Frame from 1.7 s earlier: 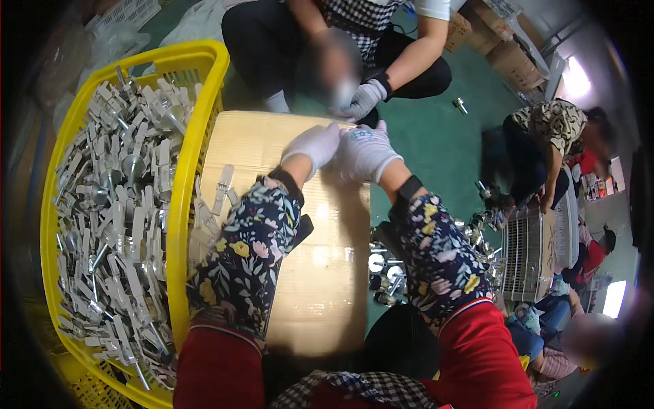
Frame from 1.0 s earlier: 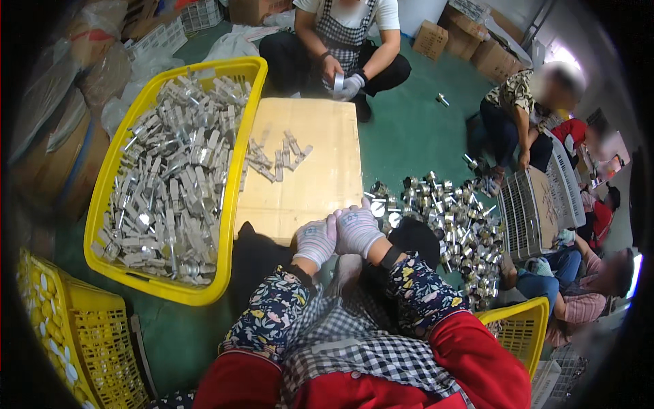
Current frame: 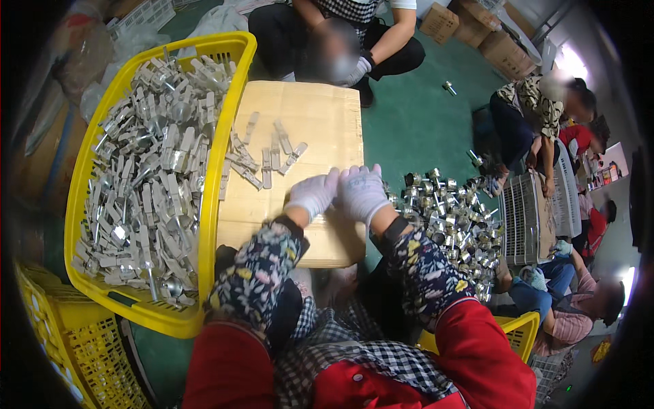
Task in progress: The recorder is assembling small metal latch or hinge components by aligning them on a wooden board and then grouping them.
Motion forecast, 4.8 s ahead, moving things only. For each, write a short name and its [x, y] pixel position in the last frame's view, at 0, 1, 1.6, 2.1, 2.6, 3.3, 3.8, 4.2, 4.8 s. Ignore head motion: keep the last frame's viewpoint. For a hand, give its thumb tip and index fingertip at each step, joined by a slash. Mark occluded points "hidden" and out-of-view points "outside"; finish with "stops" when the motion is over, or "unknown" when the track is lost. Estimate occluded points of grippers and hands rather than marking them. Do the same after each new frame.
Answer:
metal cup with stem and ring of grey clips: hidden [350, 160] hidden hidden hidden [347, 120] [341, 133] [340, 211] [334, 215]
left hand: [333, 182]/[326, 190] [334, 139]/[328, 143] [332, 111]/[326, 119] [337, 102]/[331, 105] [334, 95]/[327, 108] [337, 89]/[325, 106] [333, 106]/[325, 128] [303, 204]/[302, 195] [312, 248]/[302, 255]
right hand: [344, 206]/[350, 179] [343, 158]/[346, 141] [343, 134]/[347, 125] [344, 118]/[348, 109] [337, 113]/[342, 97] [342, 120]/[346, 108] [342, 136]/[346, 123] [361, 179]/[338, 199] [400, 249]/[352, 227]

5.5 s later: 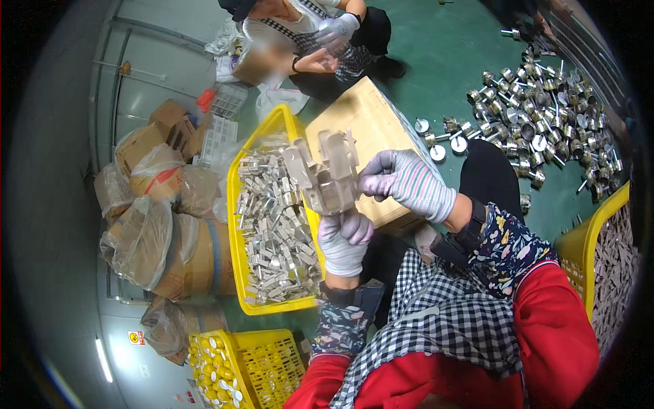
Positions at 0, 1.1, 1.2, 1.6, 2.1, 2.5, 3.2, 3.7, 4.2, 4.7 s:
metal cup with stem and ring of grey clips: [330, 179] [353, 158] [373, 159] [402, 161] [373, 157] [372, 155] [364, 155] [359, 159] [349, 155] [363, 165]
left hand: [327, 208]/[346, 203] [345, 191]/[348, 164] [388, 178]/[355, 166] [403, 214]/[383, 200] [356, 186]/[390, 166] [391, 182]/[387, 169] [373, 185]/[380, 171] [359, 192]/[370, 174] [348, 185]/[365, 163] [338, 198]/[384, 194]
right hand: [364, 185]/[365, 180] [336, 188]/[338, 142] [354, 197]/[357, 127] [380, 169]/[383, 143] [374, 164]/[379, 147] [366, 170]/[362, 146] [360, 179]/[360, 144] [357, 178]/[354, 160] [356, 171]/[352, 164] [379, 161]/[354, 174]

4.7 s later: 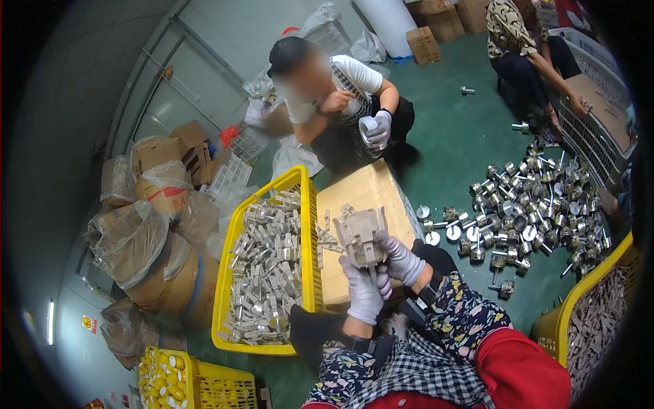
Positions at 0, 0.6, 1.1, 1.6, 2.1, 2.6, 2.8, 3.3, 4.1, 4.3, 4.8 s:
metal cup with stem and ring of grey clips: [361, 237] [391, 237] [406, 211] [252, 226] hidden hidden hidden hidden hidden hidden hidden
left hand: [333, 262]/[374, 265] [390, 260]/[399, 253] [409, 233]/[418, 237] [260, 238]/[266, 250] [273, 265]/[264, 267] [349, 280]/[342, 277] [347, 290]/[339, 283] [339, 279]/[330, 278] [342, 278]/[332, 278] [349, 289]/[337, 284] [427, 319]/[416, 310]
right hand: [376, 236]/[352, 244] [411, 228]/[388, 226] [418, 203]/[405, 207] [392, 215]/[390, 225] [377, 242]/[381, 240] [405, 249]/[407, 243] [422, 290]/[420, 281] [453, 312]/[444, 301] [446, 323]/[441, 312] [458, 330]/[453, 314] unknown

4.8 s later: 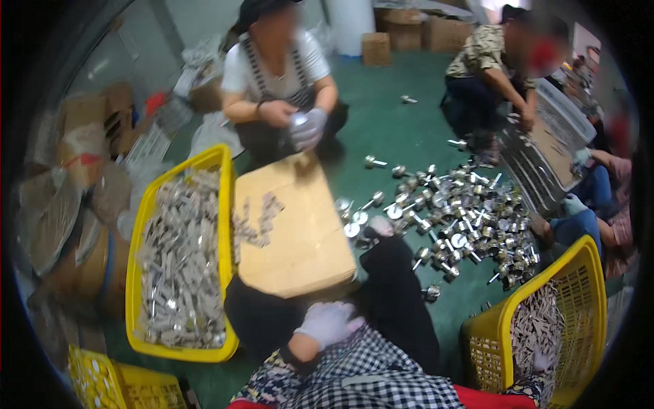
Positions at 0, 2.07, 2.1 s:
left hand: [364, 323]/[348, 313] [338, 306]/[328, 303] [338, 304]/[328, 301]
right hand: [543, 340]/[550, 336] [522, 319]/[519, 316] [529, 317]/[524, 314]

